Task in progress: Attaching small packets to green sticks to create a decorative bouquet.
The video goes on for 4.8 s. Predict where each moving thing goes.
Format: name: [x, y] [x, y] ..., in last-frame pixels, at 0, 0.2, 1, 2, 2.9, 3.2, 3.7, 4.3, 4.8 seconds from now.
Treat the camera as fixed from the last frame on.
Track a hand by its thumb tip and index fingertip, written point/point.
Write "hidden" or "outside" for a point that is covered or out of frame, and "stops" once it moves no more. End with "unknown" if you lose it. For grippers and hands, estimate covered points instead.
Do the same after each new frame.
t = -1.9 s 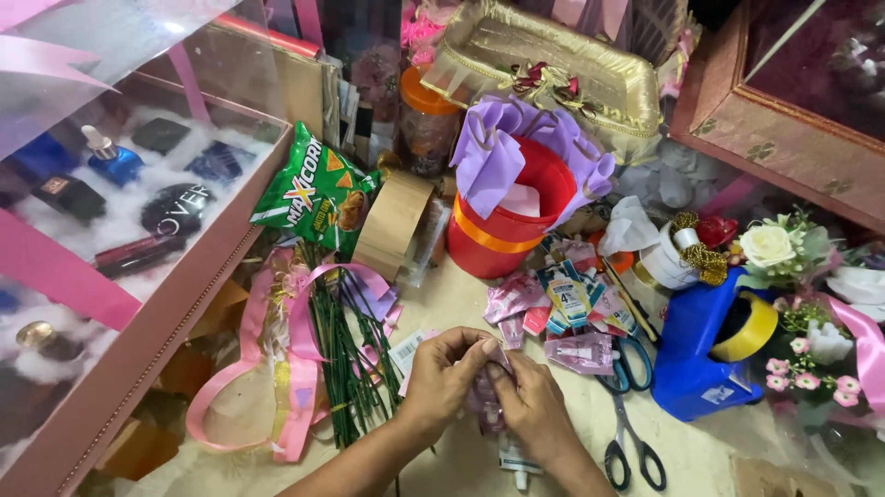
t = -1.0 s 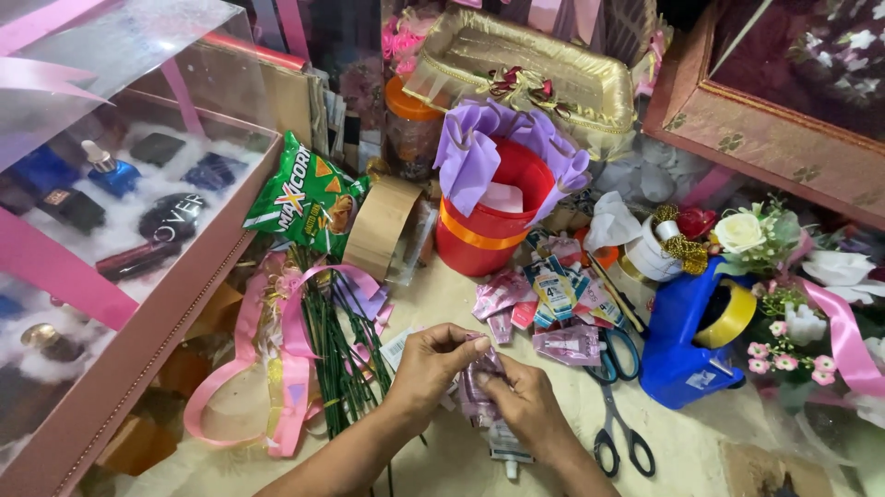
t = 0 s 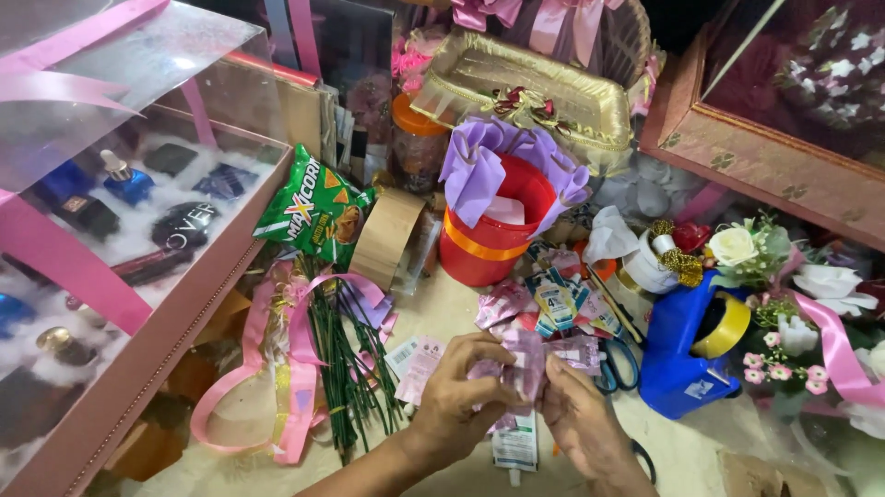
pink sachet: [419, 373] [419, 373] [480, 404] [540, 419] [532, 404] [532, 405] stops
white sachet with barcode: [402, 355] [402, 355] [447, 401] [465, 358] stops
left hand: [519, 396]/[516, 399] [521, 400]/[527, 405] [448, 432]/[445, 341] [540, 390]/[519, 399] [518, 396]/[495, 418] [516, 393]/[507, 416] [522, 384]/[539, 406] [524, 384]/[505, 412] [529, 401]/[534, 405]
right hand: [549, 360]/[530, 355] [539, 376]/[527, 347] [488, 401]/[474, 356] [538, 376]/[535, 372] [525, 387]/[515, 388] [536, 392]/[523, 375] [540, 396]/[528, 387] [547, 395]/[527, 383] [551, 396]/[529, 384]

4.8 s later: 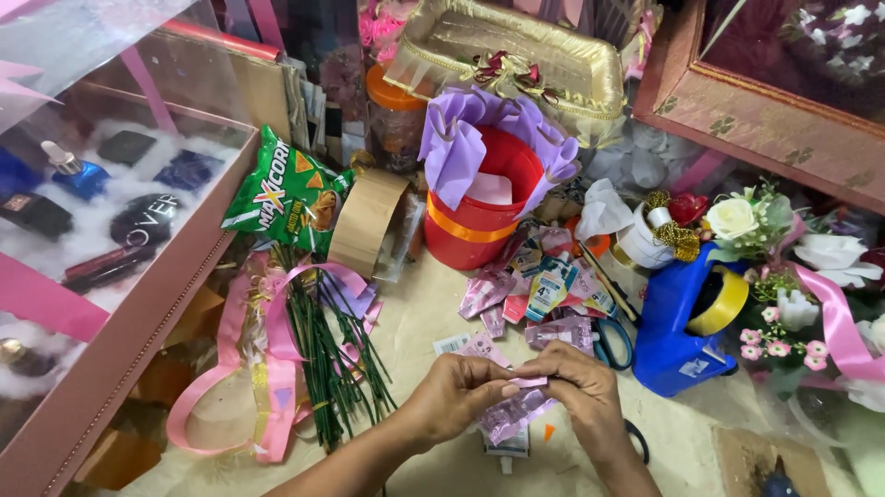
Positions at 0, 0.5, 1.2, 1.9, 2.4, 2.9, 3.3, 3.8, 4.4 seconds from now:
pink sachet: [514, 409] [512, 401] [517, 402] [515, 403] [512, 382] [510, 388] [514, 388] [508, 408] [504, 382]
left hand: [518, 388]/[523, 391] [513, 377]/[523, 379] [512, 382]/[531, 379] [516, 377]/[524, 390] [504, 359]/[514, 367] [507, 363]/[522, 367] [508, 366]/[511, 376] [515, 376]/[509, 386] [498, 352]/[506, 350]
right hand: [540, 383]/[517, 371] [537, 367]/[527, 372] [541, 354]/[541, 371] [534, 360]/[532, 378] [736, 348]/[797, 278] [519, 343]/[522, 355] [524, 342]/[527, 358] [510, 357]/[518, 378] [515, 360]/[497, 344]

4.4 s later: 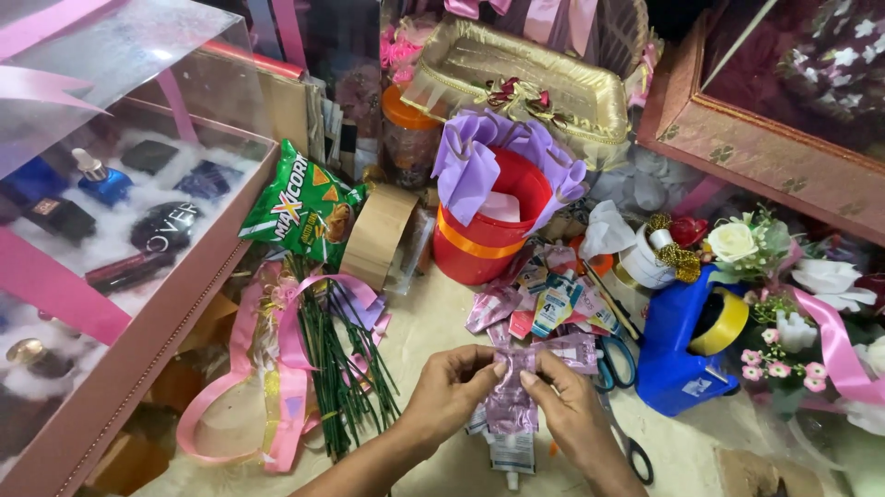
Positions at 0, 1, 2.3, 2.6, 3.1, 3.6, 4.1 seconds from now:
pink sachet: [512, 395] [505, 392] [507, 390] [507, 391] [499, 387] [503, 391] [494, 395]
left hand: [507, 365]/[514, 364] [500, 356]/[500, 364] [503, 366]/[510, 359] [504, 370]/[508, 359] [493, 355]/[501, 358] [496, 354]/[496, 369] [493, 350]/[490, 369]
right hand: [523, 373]/[504, 358] [517, 376]/[507, 372] [520, 381]/[508, 351] [522, 383]/[505, 353] [511, 379]/[500, 347] [520, 372]/[498, 373] [512, 372]/[514, 393]

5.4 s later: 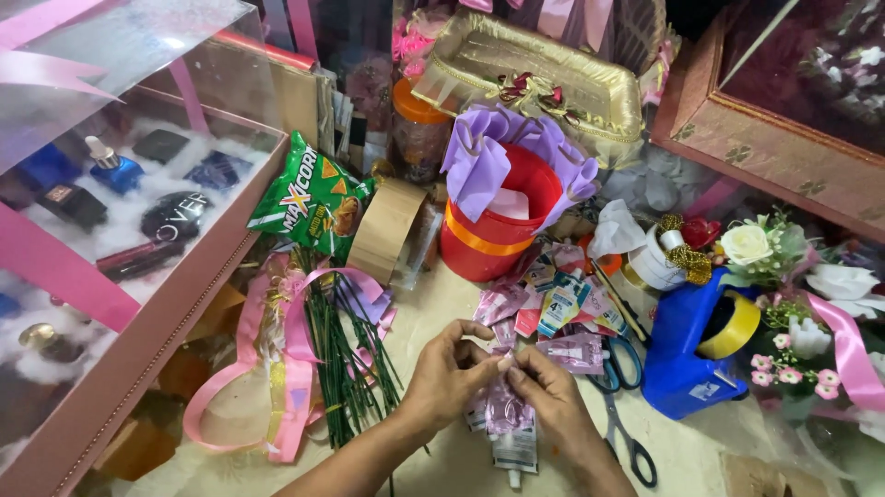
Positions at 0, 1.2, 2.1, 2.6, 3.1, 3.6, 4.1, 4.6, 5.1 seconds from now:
pink sachet: [505, 400] [507, 405] [494, 396] [493, 384] [510, 389] stops
left hand: [507, 360]/[494, 339] [504, 368]/[503, 373] [500, 353]/[498, 359] [495, 345]/[495, 356] [506, 355]/[513, 358] [508, 362]/[514, 362] [514, 368]/[511, 369] stops
right hand: [508, 370]/[509, 388] [519, 366]/[515, 383] [507, 374]/[509, 392] [532, 348]/[530, 314] [530, 348]/[525, 353] [530, 349]/[528, 359] [527, 359]/[522, 366] [583, 351]/[576, 327] [725, 353]/[726, 398]

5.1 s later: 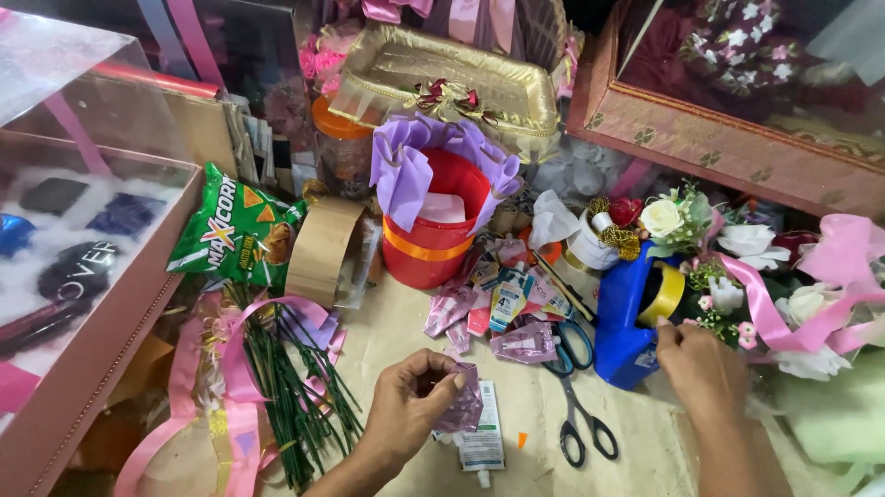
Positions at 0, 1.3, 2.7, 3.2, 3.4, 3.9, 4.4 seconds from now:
pink sachet: [460, 399] [462, 402] [459, 384] [448, 372] [453, 369] stops
piece of clear tape: hidden [663, 349] hidden [519, 414] [515, 408] [490, 386] [481, 377]
left hand: [464, 374]/[462, 379] [468, 378]/[466, 383] [469, 390]/[463, 388] [464, 400]/[467, 395] [463, 396]/[467, 390] [457, 392]/[465, 389] [458, 382]/[461, 367]
right hand: [661, 323]/[669, 364] [657, 356]/[658, 361] [573, 376]/[583, 420] [496, 391]/[531, 410] [492, 385]/[528, 401] [481, 381]/[522, 398] [479, 372]/[513, 395]

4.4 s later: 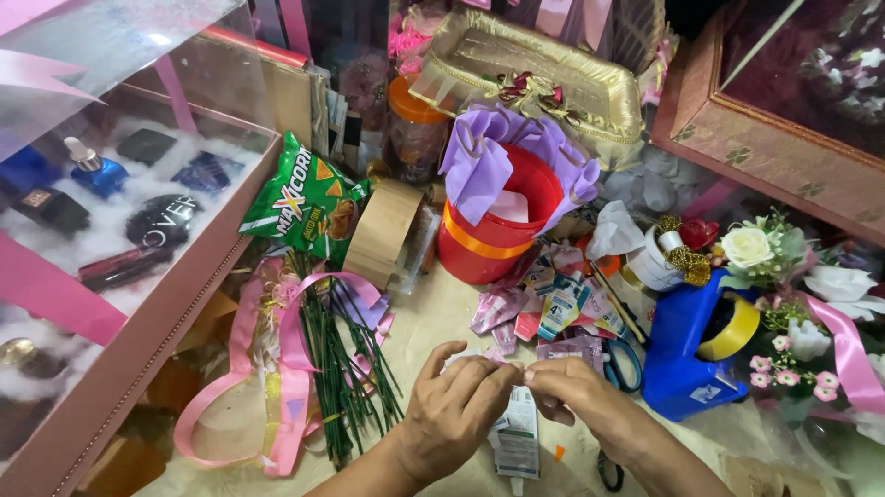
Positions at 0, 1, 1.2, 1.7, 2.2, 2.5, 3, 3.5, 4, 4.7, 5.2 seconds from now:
pink sachet: [506, 370] [495, 383] [494, 375] [489, 384] [483, 383] [484, 397] [494, 420] [508, 394] hidden hidden hidden
pink sachet: hidden hidden hidden hidden hidden hidden hidden hidden [493, 377] [503, 376] [521, 417]
piece of clear tape: [526, 381] [510, 360] [508, 350] hidden hidden hidden hidden hidden hidden hidden hidden
left hand: [512, 383]/[516, 368] [490, 356]/[499, 347] [490, 356]/[498, 355] [489, 360]/[511, 350] [487, 347]/[497, 346] [496, 353]/[499, 340] [515, 372]/[512, 379] [504, 359]/[517, 348] [511, 397]/[496, 355] [490, 402]/[507, 339] [514, 399]/[510, 405]
right hand: [525, 375]/[558, 404] [514, 375]/[513, 392] [498, 375]/[494, 390] [497, 369]/[486, 371] [489, 361]/[503, 369] [494, 376]/[486, 390] [497, 406]/[487, 417] [519, 397]/[509, 414] [566, 335]/[564, 292] [523, 380]/[526, 342] [528, 392]/[521, 408]

